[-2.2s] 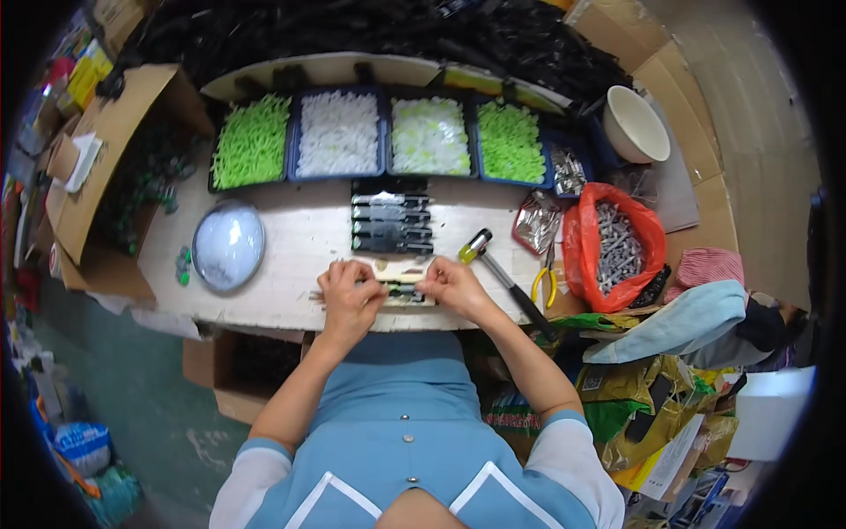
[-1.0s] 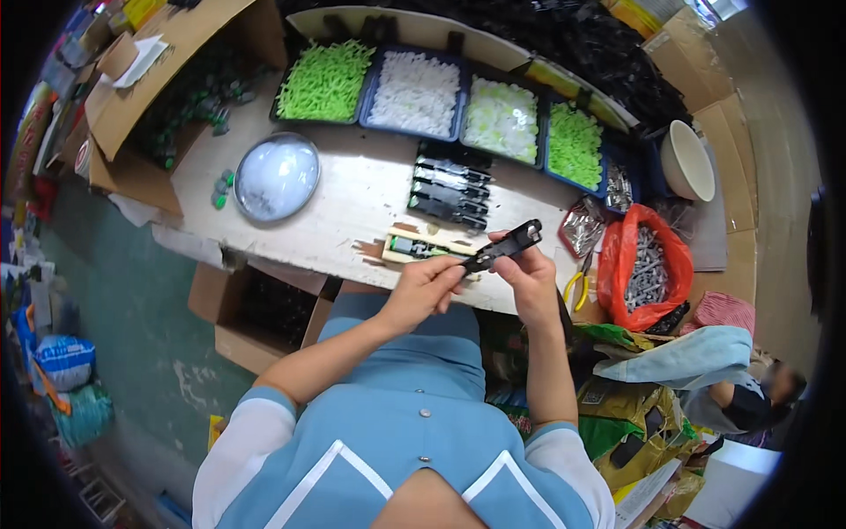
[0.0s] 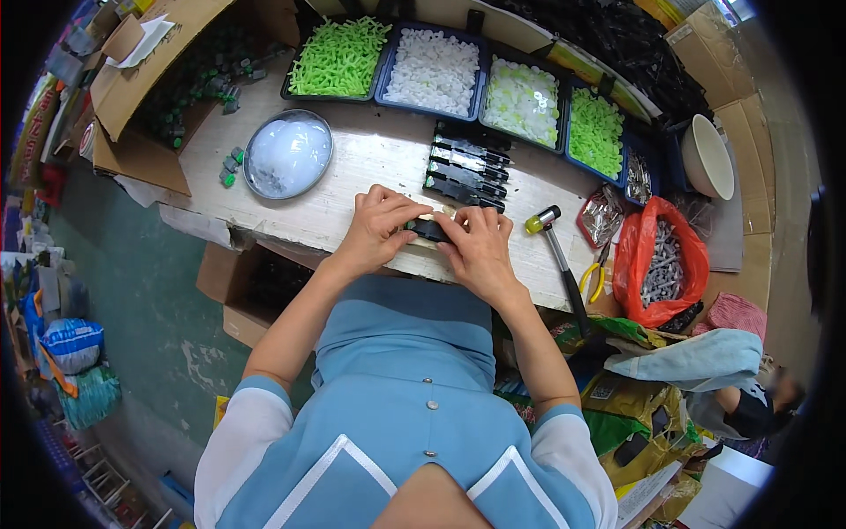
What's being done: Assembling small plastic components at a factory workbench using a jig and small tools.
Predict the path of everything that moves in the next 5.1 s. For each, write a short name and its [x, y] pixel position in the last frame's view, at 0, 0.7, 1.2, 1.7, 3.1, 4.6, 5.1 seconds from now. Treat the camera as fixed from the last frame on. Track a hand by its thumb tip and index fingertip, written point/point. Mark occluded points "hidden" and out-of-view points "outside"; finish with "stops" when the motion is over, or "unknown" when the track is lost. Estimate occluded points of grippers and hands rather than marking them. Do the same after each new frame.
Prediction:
mallet with yellow and black head: [562, 261] [544, 256] [505, 270] [506, 271] [478, 242] [562, 258] [562, 258]
black plastic cover shell: [435, 230] [459, 238] [461, 237] [460, 237] [441, 230] [488, 140] [488, 140]
black plastic housing with green tip: [428, 233] [462, 246] [463, 247] [465, 248] [427, 236] hidden hidden
left hand: [413, 238]/[429, 209] [407, 233]/[451, 234] [414, 243]/[450, 235] [414, 241]/[451, 230] [444, 285]/[460, 263] [404, 124]/[405, 119] [234, 188]/[226, 180]
right hand: [447, 244]/[444, 216] [540, 257]/[542, 241] [498, 262]/[504, 248] [495, 263]/[501, 253] [452, 214]/[458, 217] [564, 18]/[565, 2] [628, 57]/[628, 55]

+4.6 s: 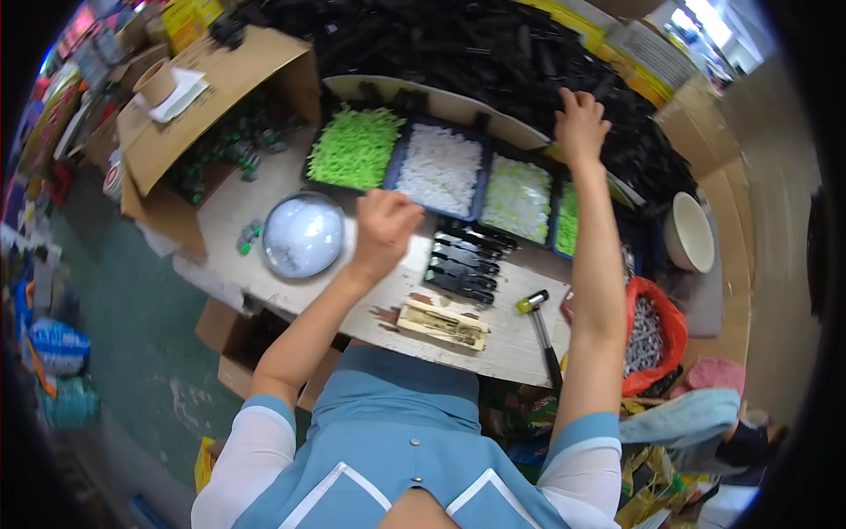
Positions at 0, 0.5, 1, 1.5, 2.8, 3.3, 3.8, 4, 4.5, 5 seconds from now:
gray block with green cap: [245, 246] [246, 246] [251, 242] [334, 273] [415, 312] stops
small white plastic gear: hidden hidden hidden hidden hidden hidden [438, 226] [438, 288] [447, 328] [446, 329]
left hand: [413, 220]/[414, 216] [250, 252]/[243, 243] [248, 244]/[246, 235] [325, 268]/[335, 260] [435, 210]/[429, 203] [442, 171]/[444, 165] [436, 229]/[441, 219] [437, 289]/[442, 281] [444, 334]/[454, 307] [443, 334]/[452, 307]
right hand: [562, 114]/[565, 98] [616, 157]/[617, 155] [424, 317]/[429, 300] [432, 333]/[429, 309] [572, 296]/[575, 289] [587, 299]/[585, 293] [587, 301]/[589, 297] [586, 299]/[587, 293] [460, 324]/[462, 319] [455, 325]/[458, 321]

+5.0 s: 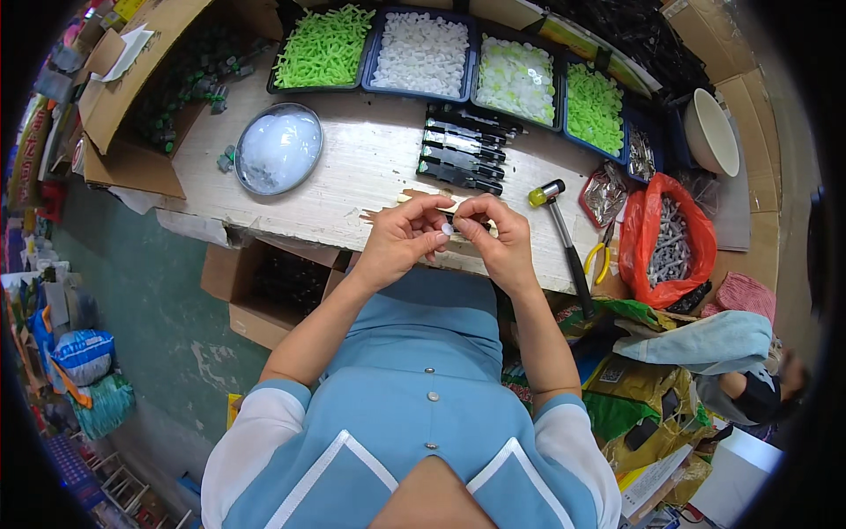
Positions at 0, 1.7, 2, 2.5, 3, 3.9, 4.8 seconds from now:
black plastic base shell: hidden [429, 218] [439, 218] [461, 223] stops
whitish plastic gear: hidden hidden hidden hidden hidden [460, 212] [441, 215]
thin metal pin: hidden hidden hidden hidden hidden [480, 205] [447, 211]
left hand: [445, 235]/[452, 203] [418, 209]/[422, 197] [424, 214]/[423, 202] [485, 107]/[485, 106] [487, 88]/[488, 83] [458, 217]/[467, 205] [435, 216]/[439, 214]
right hand: [457, 223]/[460, 218] [440, 215]/[441, 212] [454, 211]/[453, 207] [524, 204]/[526, 199] [521, 210]/[524, 207] [490, 203]/[490, 199] [455, 219]/[455, 213]

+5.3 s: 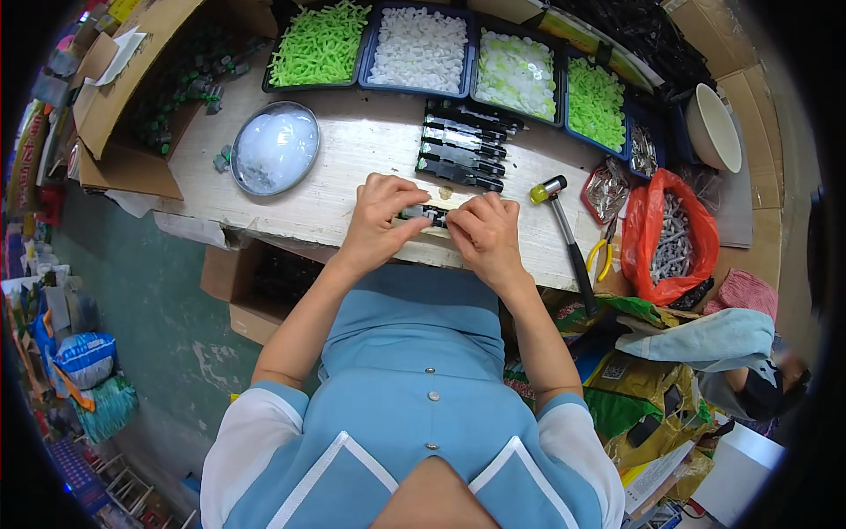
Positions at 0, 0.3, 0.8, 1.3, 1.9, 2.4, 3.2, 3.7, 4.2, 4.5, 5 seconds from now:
black plastic base shell: [440, 217] [437, 218] [475, 223] [475, 223] [475, 223] [475, 223] hidden hidden [441, 220] [439, 220] [453, 226]
small green plastic gear: hidden hidden hidden hidden [575, 120] [478, 212] [456, 205] [454, 206] [445, 216] stops
thin metal pin: hidden hidden hidden hidden hidden [491, 196] [463, 209] hidden hidden hidden hidden
left hand: [426, 222]/[428, 199] [434, 230]/[438, 207] [456, 215]/[456, 199] [574, 120]/[574, 121] [572, 112]/[576, 116] [471, 208]/[486, 205] [444, 205]/[459, 198] [450, 210]/[459, 198] [429, 218]/[430, 209] [436, 225]/[438, 218] [437, 225]/[437, 216]
right hand: [453, 223]/[453, 219] [452, 225]/[449, 219] [554, 201]/[553, 195] [602, 198]/[604, 196] [596, 191]/[596, 178] [504, 197]/[498, 192] [470, 216]/[468, 199] [461, 216]/[463, 211] [461, 222]/[461, 217] [460, 225]/[456, 220] [477, 213]/[483, 213]

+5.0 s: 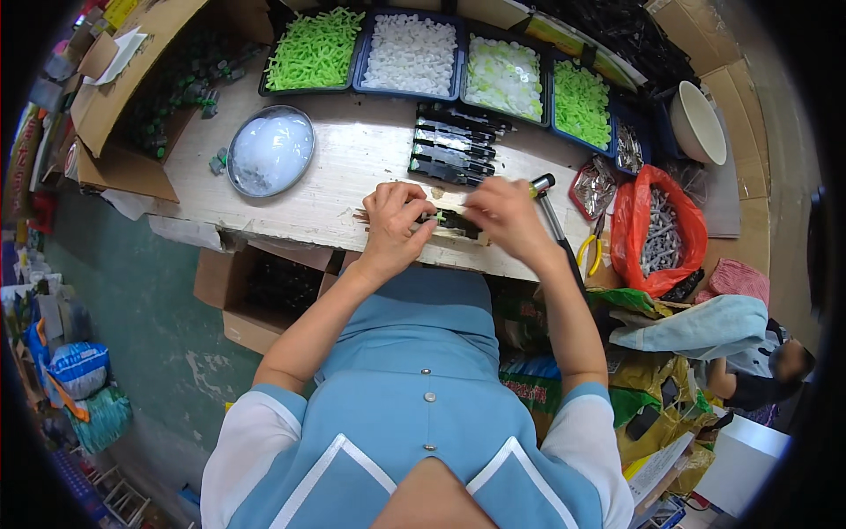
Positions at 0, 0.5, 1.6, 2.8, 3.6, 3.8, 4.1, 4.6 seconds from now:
green plastic lever: hidden hidden [269, 80] [289, 167] [413, 190] [417, 196] [423, 211] [439, 223]
gray plastic rod: hidden hidden hidden [482, 202] [437, 202] [437, 203] [437, 214] [453, 224]
left hand: [430, 224]/[430, 215] [435, 227]/[441, 219] [266, 83]/[266, 78] [279, 167]/[282, 161] [403, 197]/[404, 189] [405, 202]/[409, 194] [409, 203]/[414, 198] [432, 220]/[437, 210]
right hand: [469, 211]/[475, 210] [651, 229]/[654, 226] [659, 224]/[657, 232] [486, 214]/[484, 199] [441, 219]/[447, 202] [443, 219]/[449, 204] [444, 227]/[446, 211] [459, 236]/[465, 222]

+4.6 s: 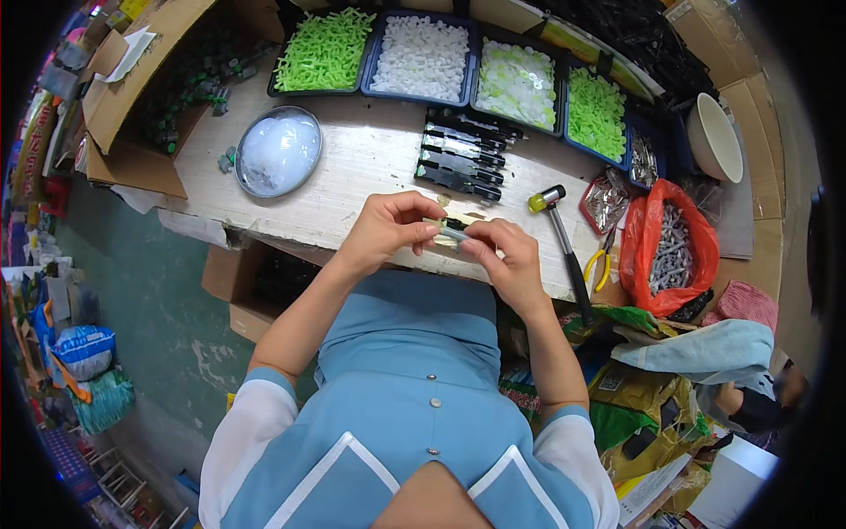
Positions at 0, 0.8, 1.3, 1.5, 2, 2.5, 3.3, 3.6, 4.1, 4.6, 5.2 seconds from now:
black plastic base shell: [452, 229] [453, 228] [451, 228] [450, 229] [464, 231] [461, 237] [459, 235] [458, 238] [450, 225] [434, 226] [454, 233]
green plastic lever: [442, 233] [453, 225] [449, 227] [448, 228] [459, 229] [449, 230] [449, 230] [449, 230] [449, 230] hidden hidden
gray plastic rod: [456, 234] [475, 233] [469, 232] [467, 233] [476, 234] [471, 236] [471, 236] [471, 236] [471, 236] hidden hidden
black plastic cover shell: hidden hidden hidden hidden hidden hidden [630, 3] [663, 34] [487, 206] [434, 222] [454, 227]
left hand: [436, 229]/[442, 219] [437, 232]/[439, 213] [438, 233]/[441, 216] [439, 234]/[440, 221] [440, 232]/[441, 230] [434, 241]/[437, 238] [436, 237]/[437, 234] [436, 240]/[436, 236] [422, 231]/[424, 205] [413, 233]/[418, 202] [410, 230]/[443, 222]
right hand: [463, 246]/[470, 233] [486, 233]/[493, 234] [477, 231]/[485, 234] [476, 232]/[484, 235] [479, 229]/[494, 236] [645, 63]/[639, 43] [613, 23]/[629, 14] [655, 45]/[659, 41] [494, 226]/[500, 199] [437, 235]/[436, 213] [553, 227]/[562, 212]

